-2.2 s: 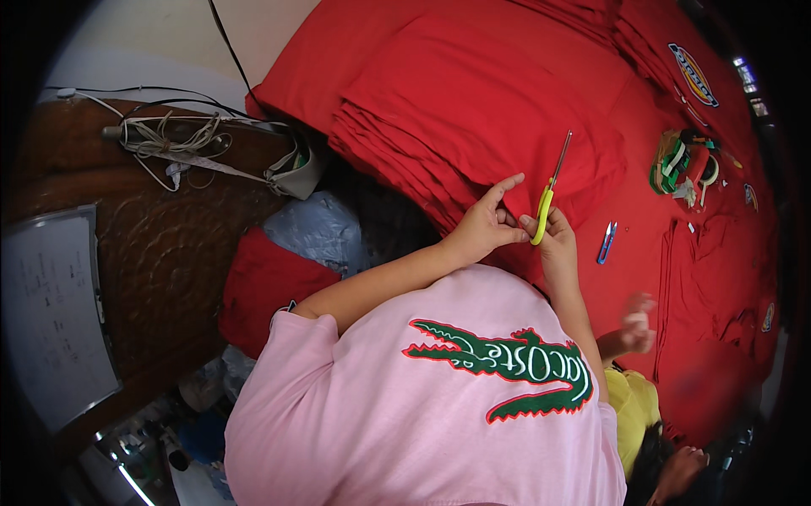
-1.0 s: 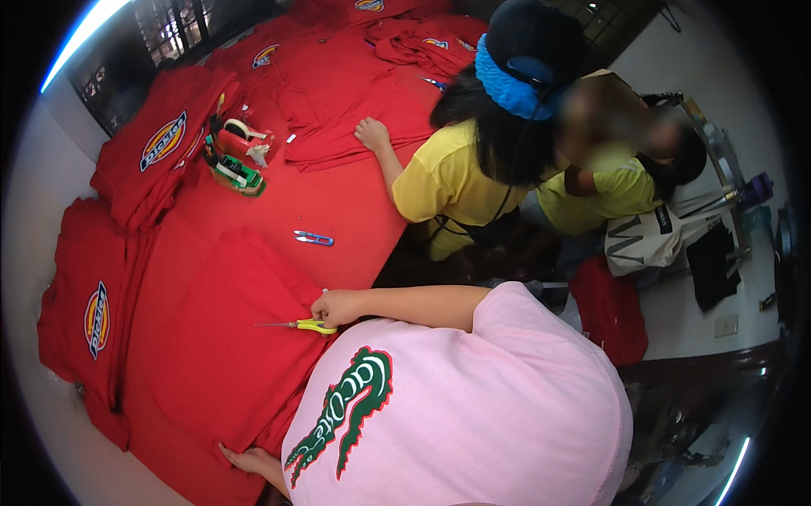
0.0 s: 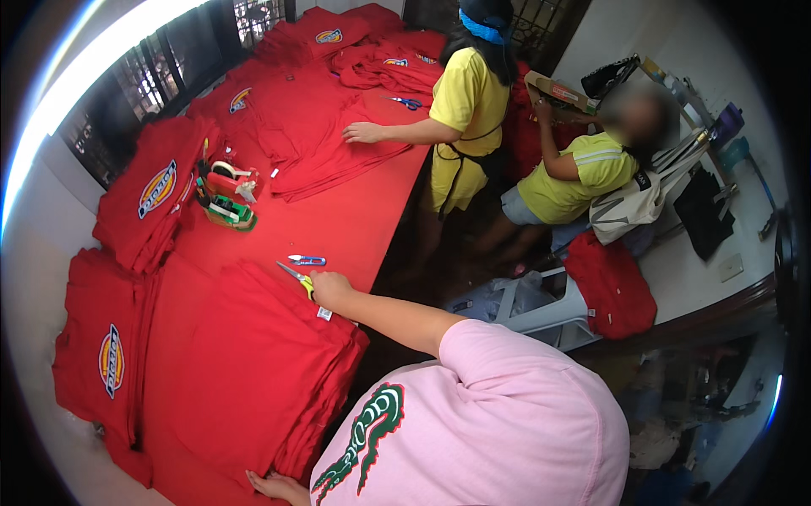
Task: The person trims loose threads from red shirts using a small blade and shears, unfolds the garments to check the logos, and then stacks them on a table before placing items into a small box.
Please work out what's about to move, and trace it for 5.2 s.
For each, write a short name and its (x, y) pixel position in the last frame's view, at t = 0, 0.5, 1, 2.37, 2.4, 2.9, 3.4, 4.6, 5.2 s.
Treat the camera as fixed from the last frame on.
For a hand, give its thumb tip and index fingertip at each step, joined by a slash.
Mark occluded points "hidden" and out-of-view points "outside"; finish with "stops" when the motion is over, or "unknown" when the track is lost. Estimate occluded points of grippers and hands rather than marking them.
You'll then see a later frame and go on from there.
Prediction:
left hand: (250, 475)/(243, 468) (257, 448)/(249, 443) (340, 327)/(335, 322) (420, 207)/(417, 204) stops
right hand: (315, 294)/(318, 284) (428, 319)/(423, 310) (484, 324)/(482, 320) (489, 294)/(485, 300) (489, 296)/(485, 302) (481, 281)/(479, 289) (531, 169)/(502, 157) (522, 70)/(433, 20) (493, 196)/(494, 210)

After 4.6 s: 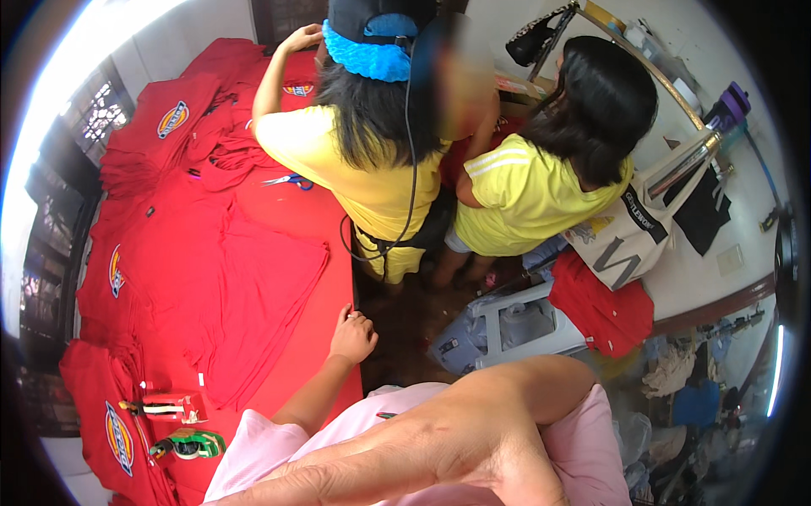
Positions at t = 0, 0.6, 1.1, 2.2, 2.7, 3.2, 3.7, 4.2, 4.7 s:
left hand: (373, 332)/(367, 331) (374, 333)/(368, 333) (352, 328)/(354, 315) (361, 332)/(349, 321) (361, 329)/(344, 312) (368, 323)/(348, 306) (356, 330)/(345, 311) (355, 332)/(344, 316) (364, 328)/(350, 313)
right hand: outside (467, 339)/(466, 330) (501, 373)/(506, 376) (539, 381)/(536, 390) (528, 373)/(525, 381) (527, 376)/(524, 383) (523, 378)/(519, 385) (520, 382)/(516, 388) (514, 367)/(511, 373)

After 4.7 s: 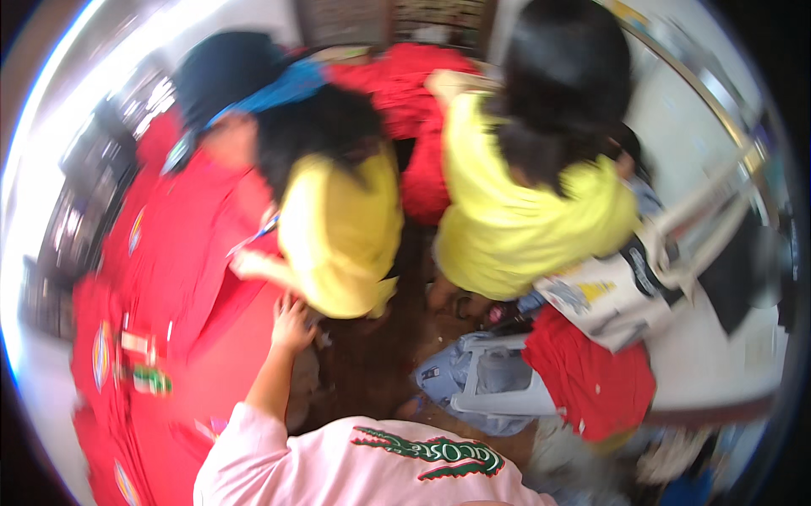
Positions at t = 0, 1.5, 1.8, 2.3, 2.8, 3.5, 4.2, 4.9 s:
yellow-handled scissors: hidden (217, 461) (217, 461) (217, 461) (217, 461) (229, 462) outside outside
red shirt: (190, 462) outside (235, 505) (197, 502) (185, 485) stops
left hand: (315, 328)/(307, 310) outside outside outside outside outside outside outside
right hand: (474, 416)/(471, 422) (247, 478)/(241, 476) (268, 481)/(262, 480) (191, 467)/(187, 463) (243, 417)/(242, 406) (256, 446)/(261, 434) outside outside

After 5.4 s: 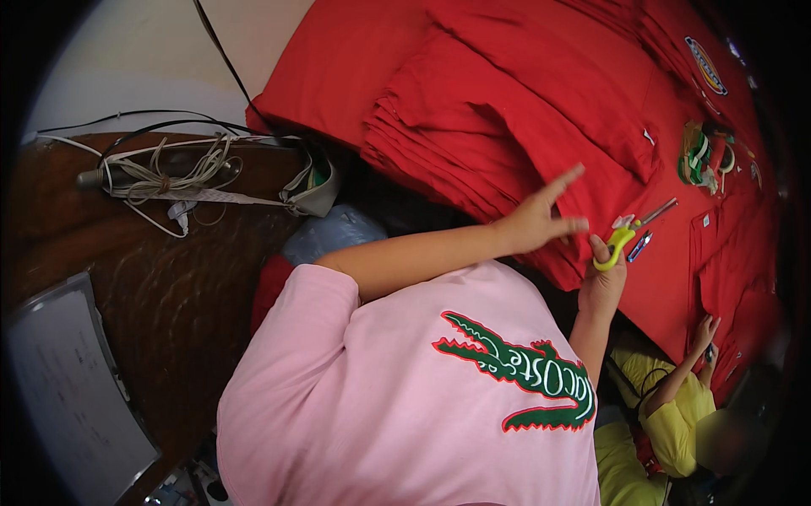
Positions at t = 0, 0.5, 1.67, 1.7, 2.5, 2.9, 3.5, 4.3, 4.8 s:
yellow-handled scissors: (630, 230) (626, 275) (705, 274) (696, 276) (625, 259) (602, 238) (596, 231) stops
red shirt: (520, 139) (505, 150) (580, 95) (581, 98) (576, 82) stops
red shirt: hidden hidden (544, 161) (544, 161) (543, 163) (548, 153) (554, 150) (549, 145) (550, 144)
left hand: (575, 219)/(571, 164) (327, 101)/(350, 90) (485, 42)/(492, 33) (492, 70)/(499, 61) (518, 145)/(517, 137) (567, 193)/(572, 168) (573, 206)/(586, 152) (570, 201)/(578, 147) (571, 192)/(570, 142)
right hand: (596, 240)/(607, 235) (601, 281)/(607, 282) (679, 256)/(686, 256) (669, 260)/(675, 261) (598, 268)/(594, 271) (581, 263)/(589, 260) (570, 259)/(590, 255) (572, 250)/(589, 248) (577, 253)/(588, 248)

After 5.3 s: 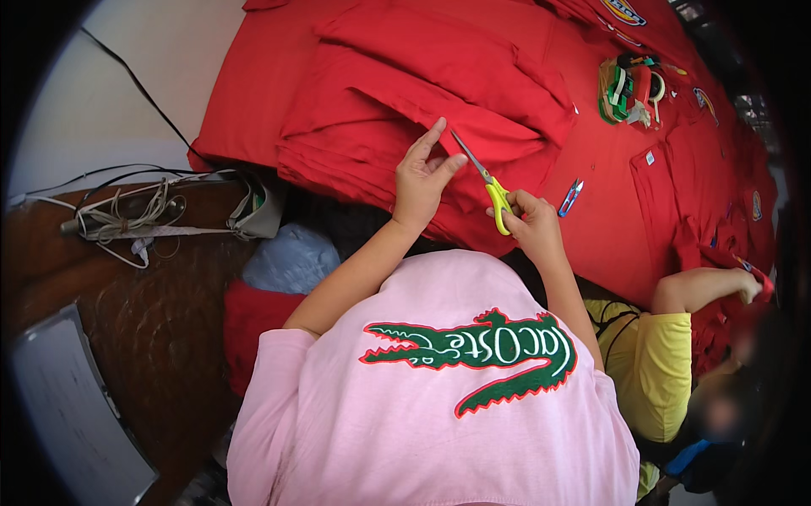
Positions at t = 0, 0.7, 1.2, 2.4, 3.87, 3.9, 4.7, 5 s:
yellow-handled scissors: (489, 181) (482, 189) (472, 181) (447, 170) (416, 161) (415, 161) (402, 155) (393, 153)
red shirt: (418, 124) (426, 139) (422, 126) (400, 120) (382, 122) (380, 122) (374, 117) (370, 116)
left hand: (459, 162)/(437, 118) (453, 177)/(415, 135) (449, 181)/(416, 135) (423, 166)/(387, 127) (395, 160)/(354, 126) (395, 160)/(354, 126) (375, 154)/(340, 126) (365, 148)/(333, 123)
right hand: (494, 214)/(506, 207) (493, 219)/(501, 213) (487, 208)/(495, 196) (462, 199)/(474, 187) (434, 188)/(448, 178) (435, 187)/(447, 177) (420, 179)/(432, 171) (414, 175)/(422, 165)

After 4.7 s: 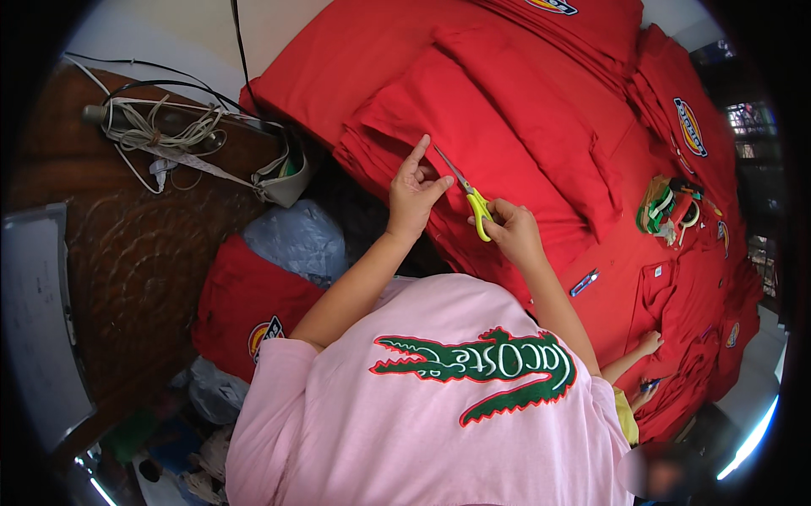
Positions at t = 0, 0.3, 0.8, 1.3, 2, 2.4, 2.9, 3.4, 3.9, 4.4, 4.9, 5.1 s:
yellow-handled scissors: (470, 192) (463, 186) (457, 184) (447, 172) (514, 169) (508, 179) stops
red shirt: (469, 149) (465, 147) (460, 145) (457, 137) (467, 175) (482, 169) (483, 178) (487, 159) stops
left hand: (446, 180)/(424, 138) (439, 171)/(418, 131) (429, 163)/(404, 127) (428, 164)/(404, 124) (424, 145)/(426, 136) (428, 140)/(429, 134) (438, 150)/(431, 130) (437, 137)/(430, 120) stops
right hand: (476, 220)/(487, 217) (473, 215)/(481, 208) (466, 211)/(476, 208) (458, 199)/(470, 198) (509, 200)/(524, 194) (512, 245)/(521, 238) (464, 359)/(467, 356) (443, 389)/(447, 386) (429, 403)/(432, 404) (450, 395)/(457, 391) outside/(503, 502) outside

